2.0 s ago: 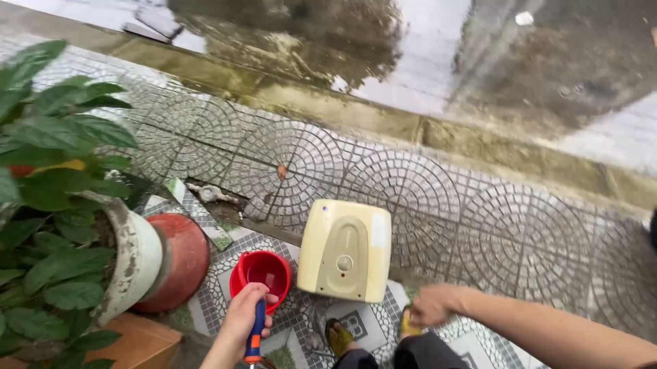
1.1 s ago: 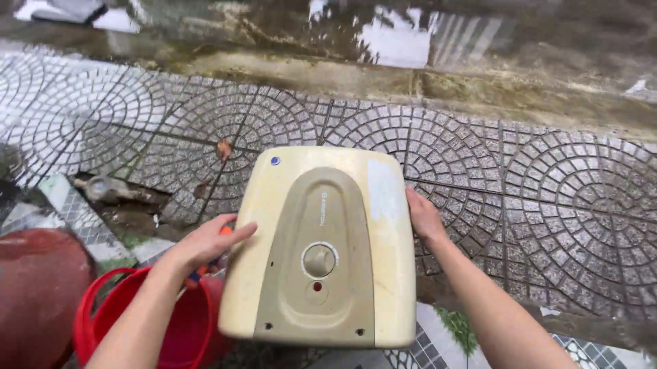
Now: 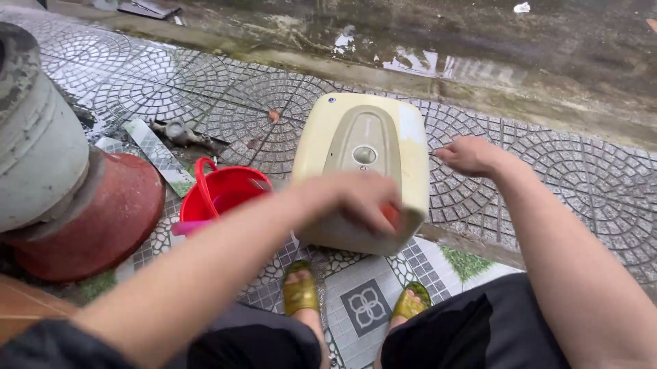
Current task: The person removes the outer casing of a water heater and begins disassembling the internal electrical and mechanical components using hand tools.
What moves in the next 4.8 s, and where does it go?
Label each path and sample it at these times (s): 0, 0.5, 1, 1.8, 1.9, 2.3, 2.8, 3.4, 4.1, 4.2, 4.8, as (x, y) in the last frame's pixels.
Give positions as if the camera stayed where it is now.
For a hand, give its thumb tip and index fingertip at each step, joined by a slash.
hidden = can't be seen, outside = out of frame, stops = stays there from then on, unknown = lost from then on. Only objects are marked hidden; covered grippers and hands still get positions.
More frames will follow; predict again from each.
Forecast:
beige heater cover panel: (363, 152) (363, 152) (363, 152) (363, 152) (363, 152) (363, 152) (361, 150) (372, 163) (369, 181) (365, 178) (363, 170)
blue and orange screwdriver: (389, 215) (457, 357) hidden hidden hidden (246, 177) (295, 195) (298, 202) (302, 211) (297, 204) (295, 184)
left hand: (393, 236)/(379, 231) outside/(476, 366) unknown
right hand: (435, 152)/(446, 163) (565, 316)/(594, 352) (583, 266)/(620, 324) (451, 191)/(473, 205) (454, 189)/(470, 206) (414, 184)/(422, 204) (407, 171)/(421, 196) (417, 172)/(425, 192) (421, 204)/(435, 229) (416, 204)/(430, 230) (416, 193)/(426, 222)

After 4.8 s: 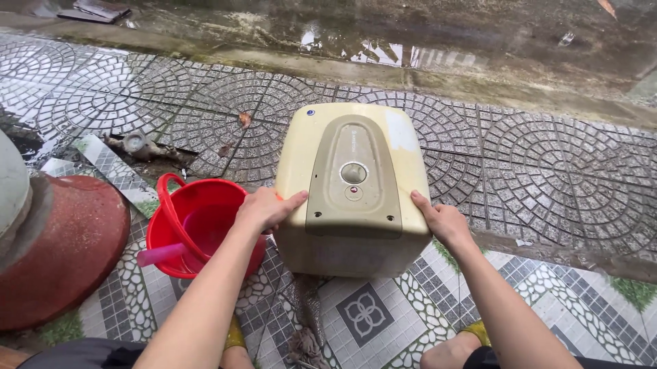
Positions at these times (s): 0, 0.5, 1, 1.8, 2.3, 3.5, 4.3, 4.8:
cream water heater body: (352, 188) (368, 186) (371, 182) (379, 185) (380, 189) stops
beige heater cover panel: (353, 176) (369, 174) (374, 172) (380, 177) stops
blue and orange screwdriver: (277, 199) (297, 206) (303, 207) (274, 225) (282, 242) (282, 238) stops
left hand: (305, 194)/(283, 204) (323, 202)/(300, 215) (331, 200)/(306, 215) (330, 200)/(307, 199) (337, 211)/(312, 220) (331, 204)/(308, 209) stops
right hand: (411, 194)/(423, 222) (430, 200)/(434, 221) (434, 194)/(437, 218) (438, 220)/(443, 245) (451, 207)/(458, 234) (445, 212)/(450, 240) stops

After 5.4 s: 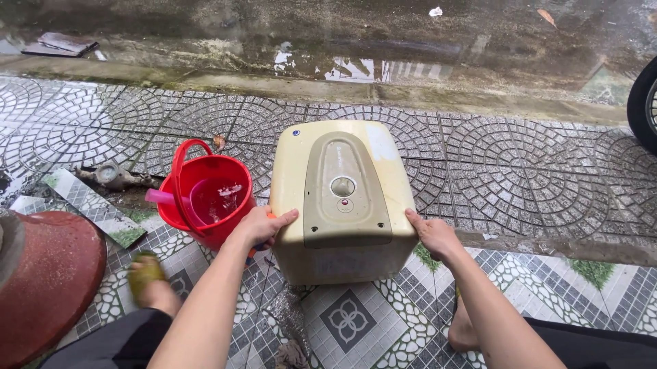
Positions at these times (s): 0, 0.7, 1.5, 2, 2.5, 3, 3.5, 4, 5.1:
beige heater cover panel: (344, 189) (344, 189) (343, 187) (343, 189) (346, 185) (350, 169) (352, 140) (407, 173) (481, 184)
blue and orange screwdriver: (254, 250) (255, 249) (251, 245) (269, 187) (249, 257) (272, 228) (323, 233) (342, 251) (278, 181)
left hand: (298, 214)/(281, 223) (297, 213)/(281, 221) (297, 213)/(281, 222) (299, 192)/(277, 179) (344, 225)/(344, 183) (349, 222)/(340, 191) (322, 151)/(321, 168) (351, 173)/(356, 192) (308, 178)/(279, 180)
right hand: (405, 213)/(411, 241) (405, 214)/(411, 240) (405, 212)/(409, 239) (404, 213)/(409, 233) (403, 193)/(409, 210) (389, 207)/(412, 198) (382, 137)/(395, 157) (371, 180)/(369, 166) (533, 217)/(533, 216)

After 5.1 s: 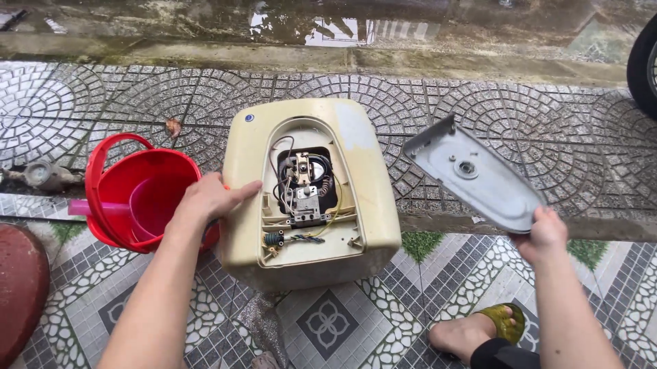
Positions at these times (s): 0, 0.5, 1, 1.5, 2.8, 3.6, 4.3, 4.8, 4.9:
cream water heater body: (309, 195) (310, 189) (307, 192) (310, 197) (315, 208) (318, 213) (314, 211) (308, 219) (308, 219)
beige heater cover panel: (474, 174) (430, 223) (430, 234) stops
blue and orange screwdriver: (224, 189) (233, 188) (231, 189) (200, 240) (197, 260) (215, 240) (216, 225) (222, 155) (242, 165)
left hand: (261, 184)/(227, 186) (273, 198)/(234, 202) (272, 199)/(230, 202) (251, 212)/(227, 172) (266, 230)/(236, 187) (262, 226)/(236, 188) (256, 222)/(231, 187) (247, 183)/(228, 115) (267, 189)/(238, 113)
right hand: (533, 208)/(532, 204) (457, 261)/(469, 265) (444, 243)/(464, 251) (366, 192)/(380, 175) (381, 198)/(390, 193) (381, 201)/(395, 200) (378, 206)/(393, 201) (333, 241)/(320, 218) (324, 258)/(309, 230)

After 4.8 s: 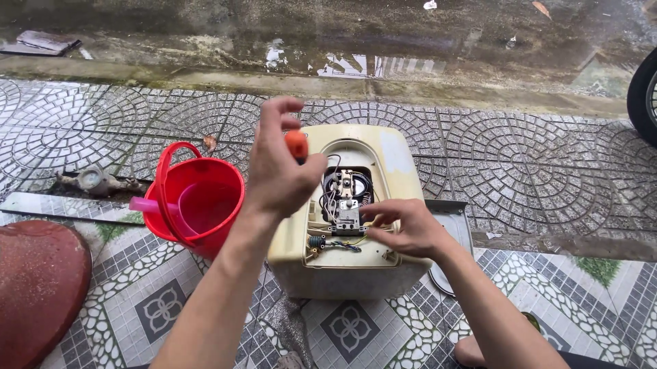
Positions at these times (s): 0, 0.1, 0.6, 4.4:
blue and orange screwdriver: (297, 147) (325, 147) (372, 178) (400, 317)
left hand: (315, 168)/(303, 116) (340, 166)/(327, 109) (384, 180)/(387, 157) (374, 252)/(397, 263)
right hand: (370, 231)/(359, 210) (364, 243)/(352, 218) (372, 227)/(374, 224) (411, 339)/(412, 343)

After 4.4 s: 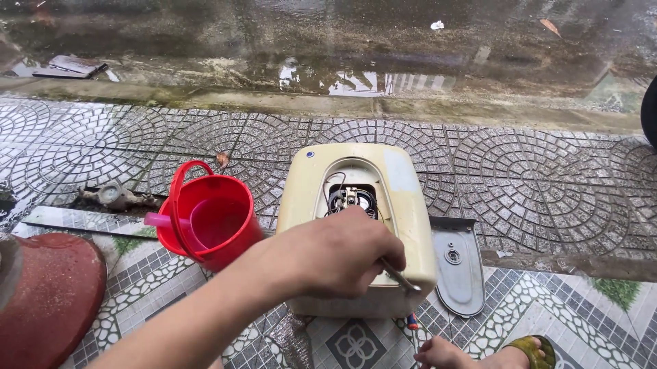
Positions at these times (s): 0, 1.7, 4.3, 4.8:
metal wrench: (398, 277) (398, 251) (430, 203) (435, 194)
right hand: (421, 356)/(421, 360) (402, 282)/(399, 274) (406, 217)/(412, 221) (411, 214)/(414, 220)

